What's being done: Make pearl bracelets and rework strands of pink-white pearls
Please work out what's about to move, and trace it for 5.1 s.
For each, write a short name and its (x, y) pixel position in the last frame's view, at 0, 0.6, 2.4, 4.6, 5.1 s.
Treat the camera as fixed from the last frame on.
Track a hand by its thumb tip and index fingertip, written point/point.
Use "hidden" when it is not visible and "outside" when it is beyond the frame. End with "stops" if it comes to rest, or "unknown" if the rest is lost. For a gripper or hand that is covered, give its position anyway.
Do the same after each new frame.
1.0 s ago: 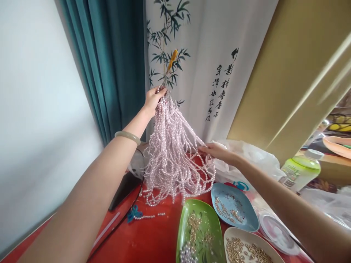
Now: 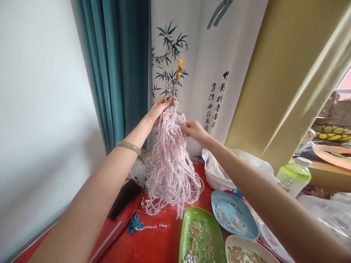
bundle of pink-white pearl strands: (171, 162) (168, 163) (161, 165) (167, 175) (175, 176)
left hand: (174, 97)/(176, 101) (173, 97)/(173, 102) (161, 114)/(159, 117) (205, 197)/(204, 190) (210, 195)/(210, 196)
right hand: (177, 127)/(178, 130) (198, 114)/(201, 124) (249, 134)/(253, 142) (260, 174)/(258, 178) (247, 182)/(246, 172)

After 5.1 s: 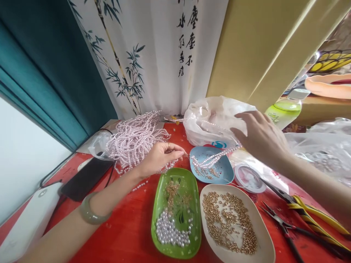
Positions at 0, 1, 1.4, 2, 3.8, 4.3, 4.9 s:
bundle of pink-white pearl strands: (137, 140) (140, 139) (135, 136) (148, 147) (113, 80) (118, 123) (112, 132)
left hand: (184, 153)/(185, 153) (187, 141)/(188, 143) (170, 146)/(174, 149) (157, 105)/(156, 105) unknown
right hand: (230, 129)/(230, 118) (202, 147)/(202, 154) (194, 161)/(194, 169) (166, 125)/(164, 129) (174, 76)/(179, 80) (137, 89)/(141, 93) (141, 72)/(144, 86)

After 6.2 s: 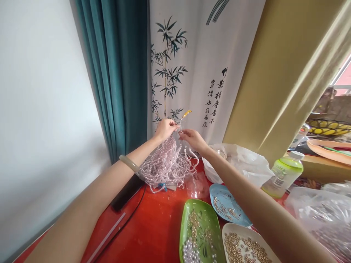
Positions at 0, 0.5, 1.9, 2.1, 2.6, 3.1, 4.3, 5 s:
bundle of pink-white pearl strands: (167, 164) (168, 163) (174, 170) (174, 169) (173, 168) (173, 169) (174, 170) (173, 172)
left hand: (180, 125)/(178, 129) (175, 126)/(177, 129) (190, 138)/(192, 141) (186, 136)/(187, 136) (181, 130)/(179, 136) (183, 138)/(183, 141) (179, 138)/(176, 137) (182, 142)/(180, 141)
right hand: (179, 134)/(179, 134) (187, 135)/(186, 139) (195, 149)/(191, 151) (194, 150)/(188, 150) (194, 152)/(190, 155) (202, 148)/(202, 151) (196, 148)/(197, 153) (199, 151)/(199, 155)

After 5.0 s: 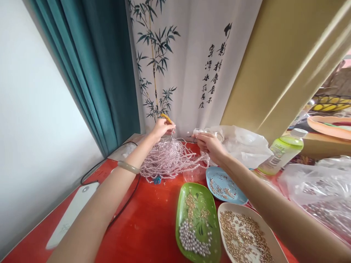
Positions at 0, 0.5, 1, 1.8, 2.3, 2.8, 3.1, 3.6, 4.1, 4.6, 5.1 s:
bundle of pink-white pearl strands: (167, 159) (161, 160) (169, 168) (180, 178) (179, 174) (174, 172) (171, 171) (168, 169) (165, 172) (161, 171) (162, 171)
yellow-and-black pliers: hidden hidden hidden (320, 246) (325, 247) (331, 246) (209, 197) (196, 179) (196, 178) (193, 172) (195, 177)
left hand: (176, 125)/(174, 124) (197, 148)/(198, 144) (176, 154)/(175, 163) (190, 153)/(192, 160) (188, 154)/(184, 160) (177, 148)/(176, 152) (173, 150)/(175, 151) (173, 153)/(169, 157) (176, 162)/(176, 163) (175, 169)/(180, 168) (174, 169)/(174, 172)
right hand: (195, 134)/(195, 138) (188, 142)/(186, 147) (189, 154)/(183, 149) outside/(327, 259) (315, 253)/(328, 255) (323, 250)/(312, 253) (202, 198)/(198, 195) (189, 179)/(191, 181) (189, 178)/(191, 180) (191, 172)/(189, 174) (188, 171)/(194, 182)

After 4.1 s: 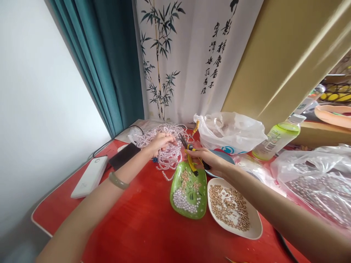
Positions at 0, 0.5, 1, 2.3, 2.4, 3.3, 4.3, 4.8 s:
bundle of pink-white pearl strands: (165, 148) (161, 146) (161, 146) (161, 143) (160, 143) (159, 142) (166, 144) (160, 133)
yellow-and-black pliers: (190, 152) (188, 147) (189, 150) (198, 150) (198, 150) (196, 147) hidden hidden
left hand: (175, 140)/(175, 141) (173, 145)/(178, 145) (172, 145)/(172, 147) (181, 144)/(179, 146) (181, 145)/(180, 146) (179, 145)/(178, 146) (161, 126)/(154, 127) (153, 65)/(147, 67)
right hand: (185, 151)/(186, 154) (186, 147)/(185, 149) (184, 145)/(188, 155) (197, 143)/(205, 156) (197, 143)/(204, 156) (190, 147)/(194, 155) unknown

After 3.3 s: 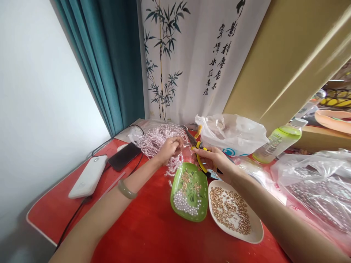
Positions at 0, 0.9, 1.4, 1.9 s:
bundle of pink-white pearl strands: (161, 143) (168, 145) (162, 134) (159, 124)
left hand: (181, 147)/(180, 148) (163, 127)/(156, 128) (158, 65)/(151, 67) (107, 15)/(102, 16)

